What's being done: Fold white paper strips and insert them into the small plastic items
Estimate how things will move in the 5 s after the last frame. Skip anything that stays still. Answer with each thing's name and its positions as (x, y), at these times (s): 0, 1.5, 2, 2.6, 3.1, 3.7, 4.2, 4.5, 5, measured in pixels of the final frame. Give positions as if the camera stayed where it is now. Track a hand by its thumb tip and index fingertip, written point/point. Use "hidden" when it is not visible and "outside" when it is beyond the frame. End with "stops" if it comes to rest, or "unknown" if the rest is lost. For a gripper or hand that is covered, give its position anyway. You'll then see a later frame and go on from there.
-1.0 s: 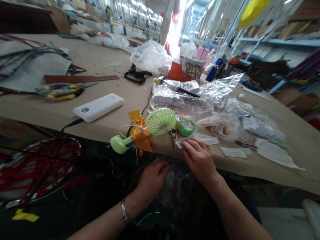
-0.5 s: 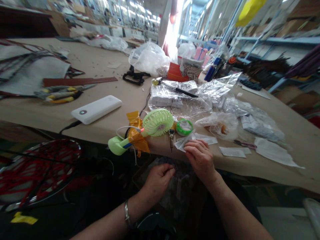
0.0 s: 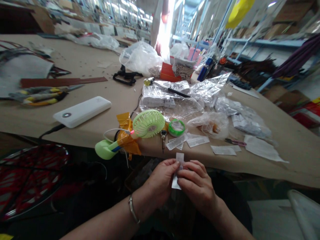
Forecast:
white paper label strips: (178, 171) (180, 176) (179, 179) (176, 180) (175, 181) (176, 183) (176, 182) (175, 186) (176, 195)
left hand: (183, 163)/(184, 165) (186, 169)/(186, 170) (185, 169)/(186, 171) (182, 168)/(183, 171) (184, 172)/(184, 172) (184, 173)/(186, 173) (181, 171)/(185, 176) (184, 177)/(187, 183) (187, 187)/(187, 198)
right hand: (184, 181)/(179, 181) (186, 189)/(180, 186) (219, 161)/(218, 152) (221, 153)/(218, 150) (179, 184)/(172, 184) (178, 190)/(170, 192) (184, 173)/(185, 167) (181, 172)/(182, 173) (183, 190)/(175, 180)

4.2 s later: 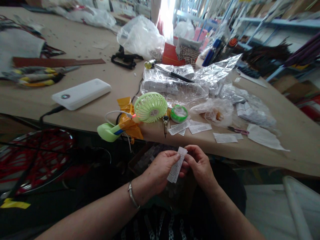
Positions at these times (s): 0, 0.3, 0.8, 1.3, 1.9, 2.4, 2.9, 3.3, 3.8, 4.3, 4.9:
white paper label strips: (177, 165) (176, 168) (177, 175) (175, 175) (171, 172) (165, 169) (163, 147) (164, 144) stops
left hand: (182, 155)/(186, 159) (185, 160)/(187, 165) (188, 168)/(188, 178) (186, 167)/(185, 176) (183, 164)/(182, 170) (176, 159)/(173, 169) (163, 149)/(167, 152) (163, 143)/(166, 147) stops
right hand: (185, 157)/(186, 152) (182, 156)/(183, 157) (184, 171)/(176, 162) (180, 167)/(175, 155) (178, 163)/(175, 150) (174, 153)/(174, 156) (166, 146)/(167, 149) (167, 142)/(168, 146) stops

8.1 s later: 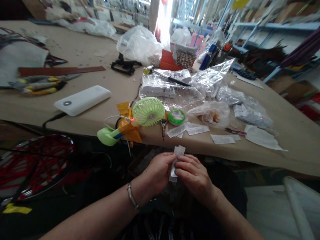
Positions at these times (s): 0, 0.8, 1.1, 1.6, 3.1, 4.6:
white paper label strips: (176, 163) (174, 168) (174, 169) (175, 170) (174, 182) (171, 204)
left hand: (181, 157)/(183, 157) (181, 159)/(182, 161) (182, 160)/(183, 161) (183, 162)/(184, 162) (184, 171)/(185, 181) (179, 188)/(183, 196)
right hand: (180, 174)/(175, 174) (210, 152)/(216, 140) (219, 149)/(218, 142) (182, 175)/(175, 173) (181, 173)/(176, 166) (180, 190)/(177, 173)

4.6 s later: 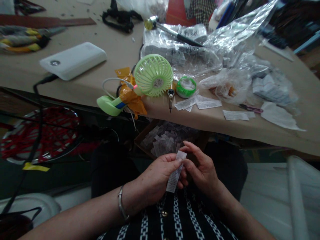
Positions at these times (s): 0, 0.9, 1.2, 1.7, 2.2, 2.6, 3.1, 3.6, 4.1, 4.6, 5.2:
white paper label strips: (176, 171) (171, 125) (169, 122) (169, 118) (169, 116) (169, 115) (169, 122) hidden hidden hidden hidden
white paper label strips: hidden hidden hidden hidden hidden hidden hidden (183, 102) (187, 102) (186, 128) (180, 137)
left hand: (185, 158)/(188, 165) (171, 129)/(175, 131) (168, 121)/(171, 127) (166, 116)/(167, 125) (166, 115)/(168, 123) (166, 114)/(168, 121) (166, 120)/(168, 129) (162, 133)/(166, 133) (177, 134)/(181, 138) (189, 122)/(194, 127) (190, 132)/(189, 131)
right hand: (185, 160)/(183, 145) (176, 125)/(176, 128) (171, 120)/(171, 124) (173, 116)/(171, 120) (173, 115)/(171, 118) (173, 113)/(172, 117) (175, 120)/(171, 121) (183, 112)/(180, 105) (189, 111)/(187, 112) (192, 134)/(186, 133) (187, 141)/(183, 134)

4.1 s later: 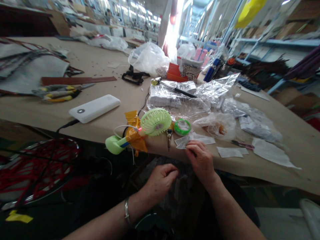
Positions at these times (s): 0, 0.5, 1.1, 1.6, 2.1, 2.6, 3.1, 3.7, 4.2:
white paper label strips: (185, 141) (185, 169) (179, 178) (180, 185) (187, 183) (182, 182) (177, 184) (180, 187) (174, 184)
left hand: (177, 173)/(181, 178) (187, 163)/(192, 167) (189, 172)/(188, 171) (185, 173)/(185, 173) (194, 174)/(194, 173) (189, 172)/(189, 174) (185, 173)/(184, 174) (187, 176)/(188, 176) (181, 177)/(180, 176)
right hand: (187, 150)/(185, 150) (191, 176)/(185, 174) (187, 183)/(183, 175) (201, 155)/(197, 149) (195, 178)/(190, 175) (185, 193)/(179, 193) (219, 165)/(224, 151) (235, 163)/(231, 157) (177, 198)/(169, 195)

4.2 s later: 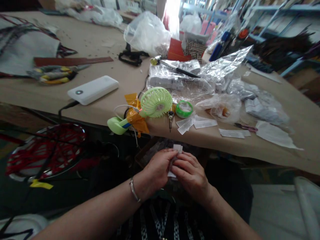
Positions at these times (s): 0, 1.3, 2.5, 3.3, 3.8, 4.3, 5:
white paper label strips: (174, 161) (178, 174) (174, 168) (173, 167) (173, 167) (169, 156) (173, 154)
left hand: (181, 154)/(180, 154) (190, 168)/(189, 174) (185, 162)/(185, 168) (185, 164)/(185, 167) (184, 164)/(184, 166) (175, 149)/(179, 149) (180, 156)/(178, 167)
right hand: (177, 172)/(170, 170) (185, 168)/(178, 156) (183, 161)/(182, 146) (182, 161)/(179, 148) (181, 161)/(178, 149) (176, 169)/(180, 148) (179, 153)/(179, 155)

